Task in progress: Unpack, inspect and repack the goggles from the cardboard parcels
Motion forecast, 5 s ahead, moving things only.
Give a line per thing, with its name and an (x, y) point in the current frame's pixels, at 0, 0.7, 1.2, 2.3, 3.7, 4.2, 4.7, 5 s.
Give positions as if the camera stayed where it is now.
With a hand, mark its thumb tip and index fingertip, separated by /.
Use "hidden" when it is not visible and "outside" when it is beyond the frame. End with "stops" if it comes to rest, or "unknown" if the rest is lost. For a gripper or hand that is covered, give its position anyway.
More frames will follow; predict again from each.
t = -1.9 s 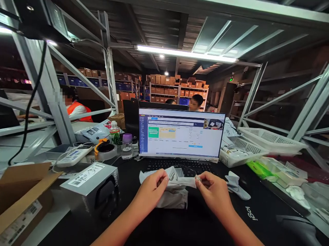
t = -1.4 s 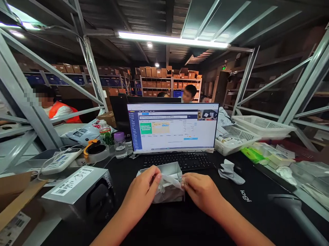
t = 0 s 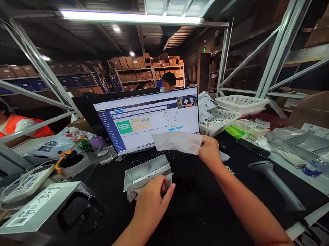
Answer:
white translucent wrapper: (178, 143) (192, 135) (183, 179) (171, 171) (170, 183) (170, 174) hidden hidden
gray drawstring pouch: (144, 188) (167, 186) (142, 188) (139, 176) (142, 178) (150, 185) (162, 163) (162, 165)
left hand: (171, 184)/(166, 188) (168, 191)/(172, 187) (156, 198)/(166, 183) (146, 187)/(153, 160) (148, 199)/(163, 168) (164, 205)/(171, 180) (173, 188)/(167, 195) (165, 182)/(164, 194)
right hand: (191, 142)/(187, 141) (201, 136)/(200, 132) (194, 170)/(193, 170) (178, 169)/(178, 175) (176, 177)/(170, 186) (168, 179)/(170, 187) (174, 164)/(170, 170) (173, 165)/(171, 172)

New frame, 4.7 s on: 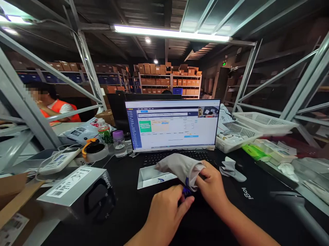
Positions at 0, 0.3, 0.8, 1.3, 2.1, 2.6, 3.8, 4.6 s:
gray drawstring pouch: (180, 168) (179, 170) (188, 176) (191, 187) (187, 180) (182, 189) (194, 213) hidden
black zippered goggles case: hidden hidden hidden hidden hidden (194, 236) (197, 223) (205, 227)
left hand: (191, 197)/(184, 203) (186, 188)/(181, 200) (158, 207)/(143, 221) (183, 231)/(176, 233) (184, 184)/(183, 179) (164, 242)/(181, 229) outside/(189, 197) outside/(196, 206)
right hand: (194, 172)/(189, 177) (192, 173)/(189, 179) (214, 156)/(208, 159) (209, 169)/(211, 167) (190, 190)/(182, 169) (188, 200)/(187, 167) (223, 238)/(211, 217) (220, 216)/(239, 226)

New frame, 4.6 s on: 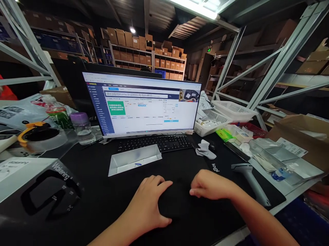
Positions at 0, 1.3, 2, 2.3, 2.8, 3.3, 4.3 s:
black zippered goggles case: (178, 200) (173, 205) (136, 188) (151, 196) (159, 192) (184, 158) (146, 182)
left hand: (167, 224)/(171, 184) (164, 215)/(165, 192) (135, 223)/(127, 177) (153, 232)/(140, 174) (141, 228)/(144, 174) (128, 177)/(125, 165) (130, 205)/(125, 194)
right hand: (192, 189)/(206, 195) (156, 187)/(166, 199) (146, 214)/(149, 228) (169, 159)/(178, 174) (165, 159)/(160, 162) (198, 148)/(194, 129) (162, 159)/(165, 159)

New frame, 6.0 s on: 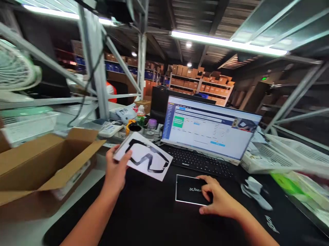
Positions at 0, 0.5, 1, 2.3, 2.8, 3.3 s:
black zippered goggles case: (193, 190) (199, 189) (199, 189) (213, 182) (206, 193) hidden
silver inner box tray: (192, 191) (199, 191) (199, 191) (206, 183) (205, 195) hidden
silver outer box with goggles print: (143, 157) (143, 156) hidden (156, 164) (165, 173) (177, 183)
left hand: (130, 151)/(121, 145) (133, 151)/(134, 145) unknown
right hand: (200, 210)/(209, 202) (229, 204)/(228, 189) (226, 197)/(213, 181) (222, 205)/(221, 172) (220, 218)/(211, 179) (188, 210)/(194, 169)

